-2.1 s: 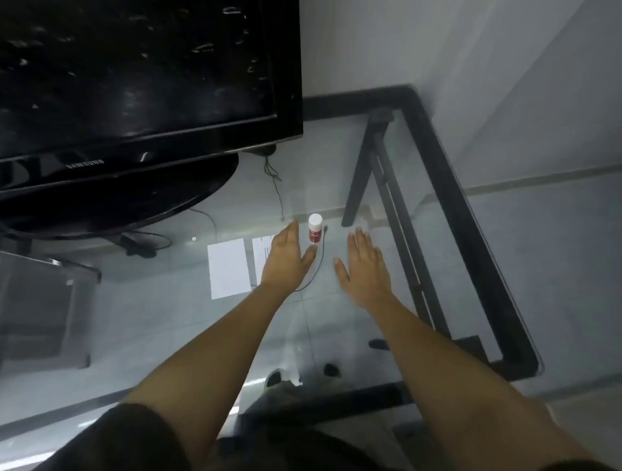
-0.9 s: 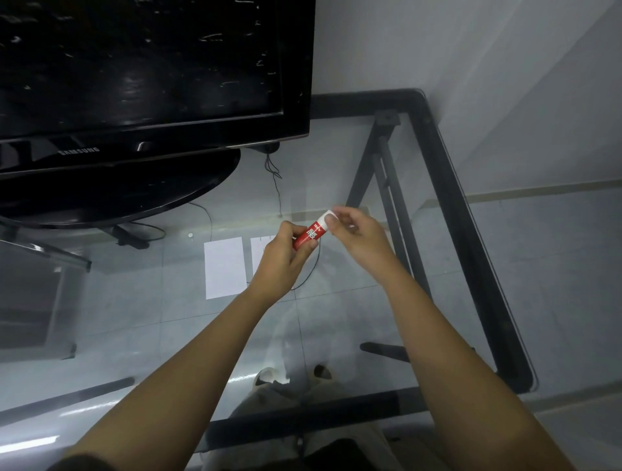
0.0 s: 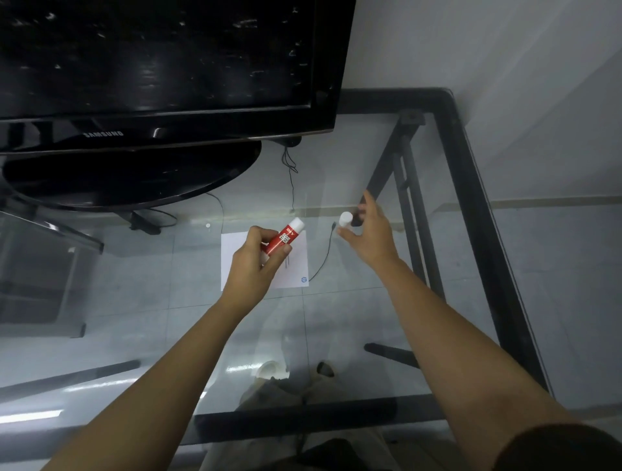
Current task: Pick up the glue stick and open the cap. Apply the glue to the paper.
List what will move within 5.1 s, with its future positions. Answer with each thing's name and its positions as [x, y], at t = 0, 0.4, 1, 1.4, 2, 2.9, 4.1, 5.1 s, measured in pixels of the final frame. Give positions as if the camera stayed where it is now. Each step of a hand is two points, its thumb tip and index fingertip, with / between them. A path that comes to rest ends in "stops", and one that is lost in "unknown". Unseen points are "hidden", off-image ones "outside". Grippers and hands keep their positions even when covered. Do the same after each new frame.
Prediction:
red and white glue stick: [282, 240] [283, 230] [295, 235] [276, 227] [268, 225] [263, 217] [247, 250] [271, 280]
left hand: [286, 244]/[275, 237] [290, 236]/[275, 236] [267, 241]/[276, 251] [262, 246]/[254, 241] [241, 235]/[250, 239] [248, 244]/[234, 239] [234, 254]/[237, 244] [278, 291]/[276, 277]
right hand: [338, 226]/[362, 195] [309, 224]/[301, 219] [305, 216]/[298, 234] [291, 208]/[284, 222] [278, 205]/[273, 216] [272, 204]/[271, 212] [301, 287]/[305, 250] [301, 287]/[305, 251]

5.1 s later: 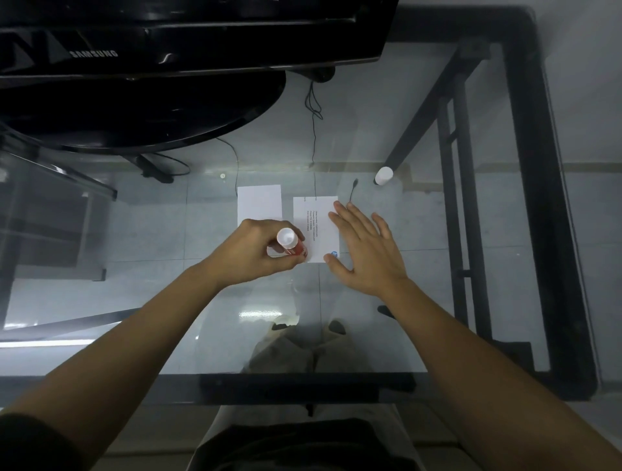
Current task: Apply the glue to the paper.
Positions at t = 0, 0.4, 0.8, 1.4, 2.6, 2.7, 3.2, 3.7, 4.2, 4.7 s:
red and white glue stick: [294, 244] [296, 183] [299, 239] [303, 211] [318, 184] [318, 181] [322, 205] [328, 231] [328, 196] [335, 189]
left hand: [302, 257]/[300, 240] [307, 198]/[298, 187] [310, 254]/[306, 237] [316, 229]/[308, 215] [325, 204]/[315, 194] [325, 202]/[315, 191] [328, 225]/[322, 214] [335, 249]/[330, 236] [336, 215]/[329, 203] [339, 205]/[330, 194]
right hand: [326, 252]/[333, 211] [325, 254]/[332, 211] [329, 251]/[332, 211] [330, 255]/[338, 205] [325, 255]/[339, 199] [325, 255]/[341, 198] [327, 256]/[367, 202] stops

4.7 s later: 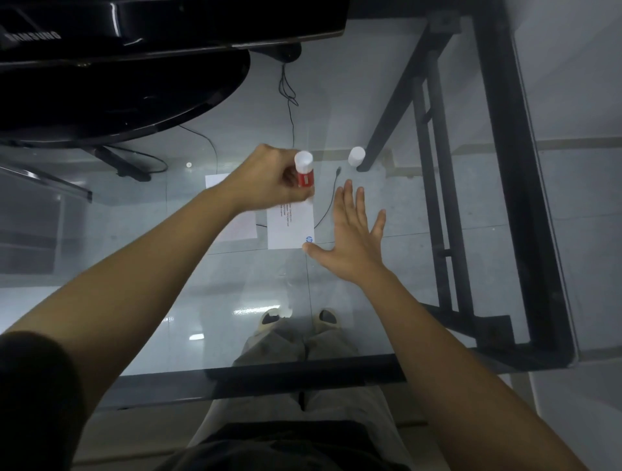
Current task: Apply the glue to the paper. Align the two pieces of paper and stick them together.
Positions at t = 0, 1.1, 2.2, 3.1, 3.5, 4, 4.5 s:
red and white glue stick: [305, 171] [333, 130] stops
white paper with printed text: [291, 218] [291, 218] [274, 223] [348, 214] [316, 195] [280, 237] [288, 218]
blank white paper: [238, 223] [238, 223] [229, 208] [292, 219] [288, 223] hidden hidden
left hand: [311, 188]/[302, 177] [339, 150]/[336, 125] [226, 233]/[220, 213] [289, 240]/[280, 210] [264, 176]/[274, 189] [278, 206]/[277, 216] [275, 199]/[266, 193]
right hand: [304, 241]/[340, 184] [302, 240]/[340, 184] [291, 235]/[318, 209] [351, 231]/[378, 200] [334, 220]/[337, 205] [308, 207]/[325, 187] [309, 192]/[316, 190]

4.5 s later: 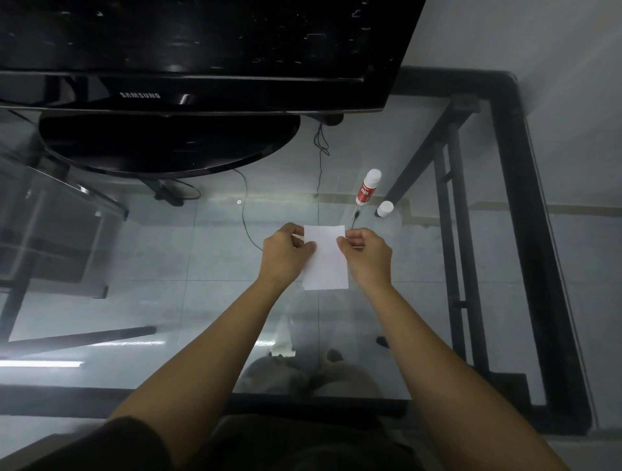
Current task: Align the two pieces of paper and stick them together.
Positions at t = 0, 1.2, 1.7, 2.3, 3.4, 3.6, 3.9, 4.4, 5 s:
left hand: [311, 238]/[303, 233] [309, 240]/[302, 242] [307, 241]/[303, 250] [312, 254]/[280, 241] [308, 278]/[318, 243] [301, 310]/[319, 275] [304, 286]/[317, 251] [312, 262]/[308, 230] [311, 260]/[307, 230]
right hand: [341, 235]/[347, 234] [343, 234]/[346, 236] [332, 249]/[333, 228] [330, 266]/[331, 232] [331, 265]/[331, 231] [332, 265]/[332, 231] [332, 265]/[332, 231] [332, 266]/[333, 232] [335, 301]/[335, 262]

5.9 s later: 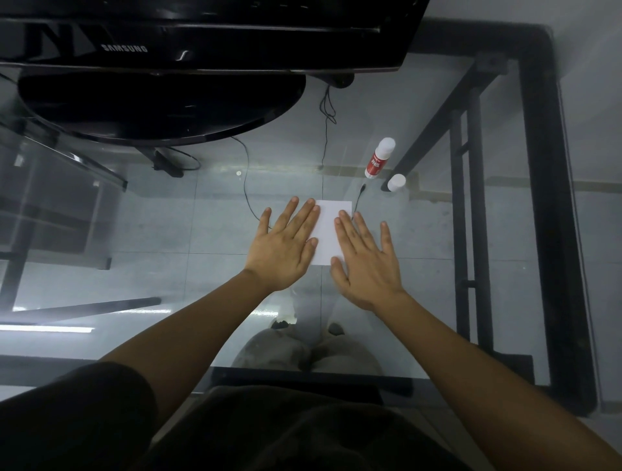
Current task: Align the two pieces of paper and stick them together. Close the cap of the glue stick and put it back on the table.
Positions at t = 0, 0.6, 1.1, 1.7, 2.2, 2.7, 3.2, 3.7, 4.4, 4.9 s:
red and white glue stick: [379, 158] [379, 158] [379, 158] [379, 158] [378, 150] [377, 54] outside outside outside outside
left hand: [314, 238]/[312, 204] [313, 237]/[311, 204] [313, 237]/[311, 206] [349, 191]/[337, 156] [386, 161]/[375, 153] [370, 69]/[346, 77] [394, 39]/outside outside/[363, 36] outside/[377, 49] outside/[365, 55]
right hand: [329, 255]/[338, 214] [331, 242]/[343, 203] [335, 234]/[352, 198] [396, 239]/[414, 211] [396, 240]/[414, 210] [420, 128]/[406, 141] outside outside outside outside

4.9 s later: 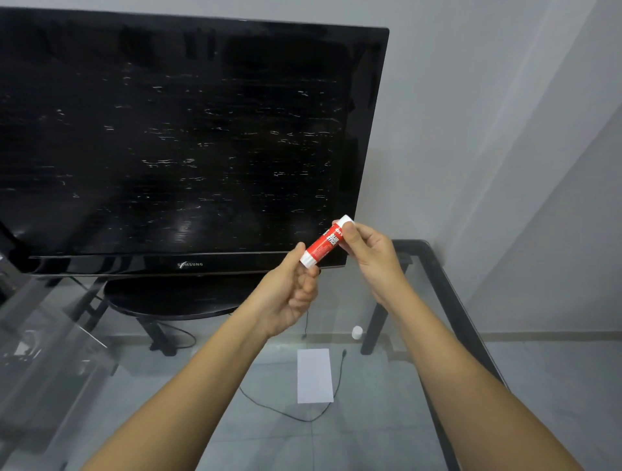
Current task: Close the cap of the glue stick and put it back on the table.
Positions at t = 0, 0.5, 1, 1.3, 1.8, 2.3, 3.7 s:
red and white glue stick: [327, 242] [325, 241] [323, 251] [318, 252] [309, 253] [310, 265] [350, 330]
white glue stick cap: [357, 332] [357, 332] [357, 332] [357, 332] [356, 341] [348, 283] [353, 319]
left hand: [304, 244]/[316, 275] [306, 245]/[314, 270] [321, 277]/[307, 258] [313, 274]/[300, 262] [305, 275]/[293, 263] [306, 286]/[297, 272] [284, 344]/[274, 325]
right hand: [342, 226]/[329, 230] [339, 226]/[327, 228] [336, 234]/[324, 241] [349, 293]/[352, 277] [366, 341]/[356, 334] [345, 286]/[346, 276] [344, 329]/[347, 317]

